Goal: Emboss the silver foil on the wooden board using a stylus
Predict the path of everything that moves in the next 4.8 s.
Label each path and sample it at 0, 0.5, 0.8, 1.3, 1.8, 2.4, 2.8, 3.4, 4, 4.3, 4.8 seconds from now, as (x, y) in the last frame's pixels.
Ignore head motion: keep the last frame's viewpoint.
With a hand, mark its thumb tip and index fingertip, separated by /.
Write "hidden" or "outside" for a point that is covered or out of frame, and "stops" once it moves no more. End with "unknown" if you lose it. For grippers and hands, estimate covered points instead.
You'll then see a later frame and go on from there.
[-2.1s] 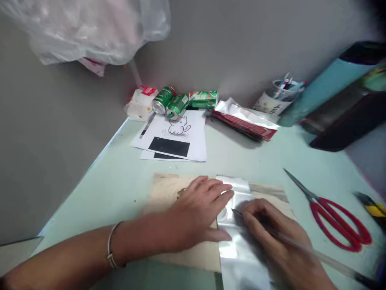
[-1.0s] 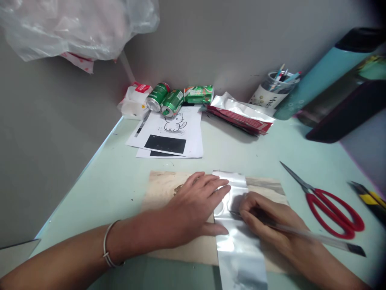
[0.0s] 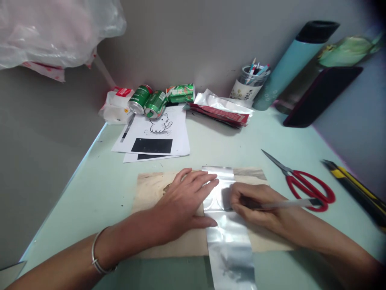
clear pen stylus with black end: (276, 206) (278, 207) (279, 210) (284, 208) (277, 215) (274, 215) (274, 216) (273, 214) (275, 215) (275, 213) (278, 212)
left hand: (213, 225)/(220, 183) (213, 225)/(222, 184) (222, 224)/(222, 183) (216, 211)/(222, 183) stops
right hand: (234, 204)/(245, 214) (237, 207)/(246, 215) (237, 206)/(248, 217) (237, 195)/(243, 206) (230, 200)/(236, 209) (228, 199)/(233, 207) (228, 200)/(233, 209) (227, 204)/(234, 212) (229, 207)/(238, 216) (231, 208)/(240, 217) (233, 209)/(245, 218)

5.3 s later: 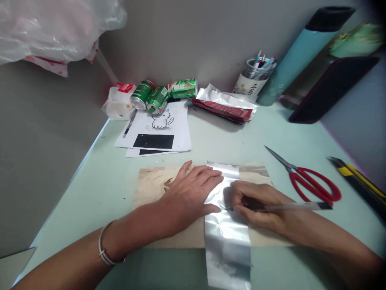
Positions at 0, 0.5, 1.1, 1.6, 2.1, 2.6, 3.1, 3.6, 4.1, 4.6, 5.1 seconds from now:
clear pen stylus with black end: (281, 208) (283, 207) (285, 208) (286, 209) (287, 211) (285, 197) (281, 210) (276, 212) (278, 210) (282, 208) (281, 211)
left hand: (216, 209)/(224, 181) (217, 208)/(224, 180) (217, 208)/(225, 180) (217, 210)/(223, 180) (217, 208)/(224, 180) (220, 233)/(224, 180) stops
right hand: (235, 206)/(248, 214) (240, 209)/(253, 216) (238, 205)/(252, 213) (238, 206)/(252, 214) (238, 207)/(252, 215) (239, 193)/(241, 198) (231, 197)/(238, 207) (228, 198)/(236, 208) (231, 202)/(239, 210) (236, 206)/(248, 214) (232, 204)/(242, 213)

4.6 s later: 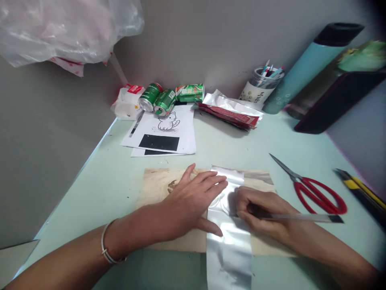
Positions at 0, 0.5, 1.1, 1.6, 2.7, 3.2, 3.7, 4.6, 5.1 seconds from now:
clear pen stylus with black end: (287, 217) (285, 220) (287, 217) (288, 221) (287, 228) (284, 227) (282, 225) (287, 226) (284, 227)
right hand: (239, 212)/(252, 220) (236, 210)/(245, 219) (239, 211)/(251, 221) (236, 210)/(247, 221) (233, 208)/(240, 218) (231, 204)/(238, 214) (231, 203)/(239, 213) (233, 209)/(241, 219) (232, 206)/(240, 217)

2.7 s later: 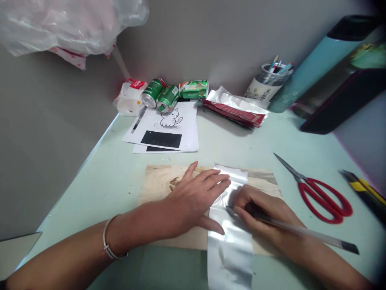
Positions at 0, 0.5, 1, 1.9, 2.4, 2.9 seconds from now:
clear pen stylus with black end: (292, 229) (289, 228) (288, 225) (293, 227) (289, 227) (288, 216)
right hand: (236, 207)/(244, 217) (234, 203)/(241, 213) (234, 202)/(242, 213) (236, 208)/(244, 218) (235, 205)/(243, 216) (235, 198)/(244, 208)

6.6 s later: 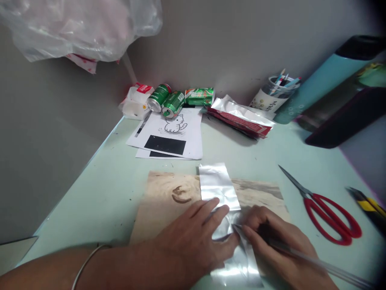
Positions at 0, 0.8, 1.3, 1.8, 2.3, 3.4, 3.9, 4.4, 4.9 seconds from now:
clear pen stylus with black end: (308, 259) (298, 256) (291, 257) (289, 255) (288, 252) (286, 251) (288, 249) (299, 252) (294, 249)
left hand: (228, 255)/(234, 231) (225, 251)/(236, 231) (224, 249)/(235, 231) stops
right hand: (242, 223)/(255, 240) (239, 225)/(250, 241) (239, 225)/(249, 241) (238, 223)/(248, 238) (238, 220)/(246, 232) (243, 216)/(250, 229) (245, 215)/(253, 228) (248, 216)/(257, 230) (249, 216)/(257, 228)

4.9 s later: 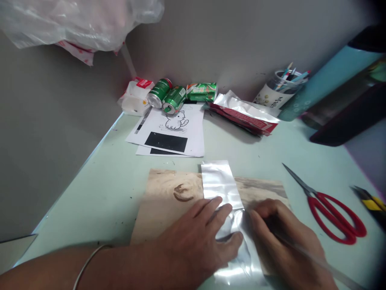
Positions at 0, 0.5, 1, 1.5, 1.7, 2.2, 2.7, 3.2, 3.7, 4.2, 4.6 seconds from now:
clear pen stylus with black end: (300, 250) (296, 252) (302, 253) (309, 256) (315, 259) (303, 256) (306, 257) (334, 249) (344, 250) (349, 283) (323, 253)
left hand: (228, 247)/(240, 230) (227, 247)/(241, 229) (225, 250)/(241, 230) (226, 248)/(240, 230) (227, 249)/(241, 231) (227, 248)/(240, 230) (226, 251)/(241, 231) (227, 257)/(238, 229) (219, 262)/(223, 214) (222, 264)/(230, 214) (223, 263)/(234, 234)
right hand: (253, 215)/(261, 227) (249, 216)/(258, 230) (250, 214)/(259, 228) (250, 213)/(259, 227) (247, 215)/(255, 228) (244, 216)/(252, 228) (247, 213)/(257, 226) (260, 209)/(268, 222) (268, 207)/(263, 208) (269, 222)/(253, 214) (253, 221)/(253, 230)

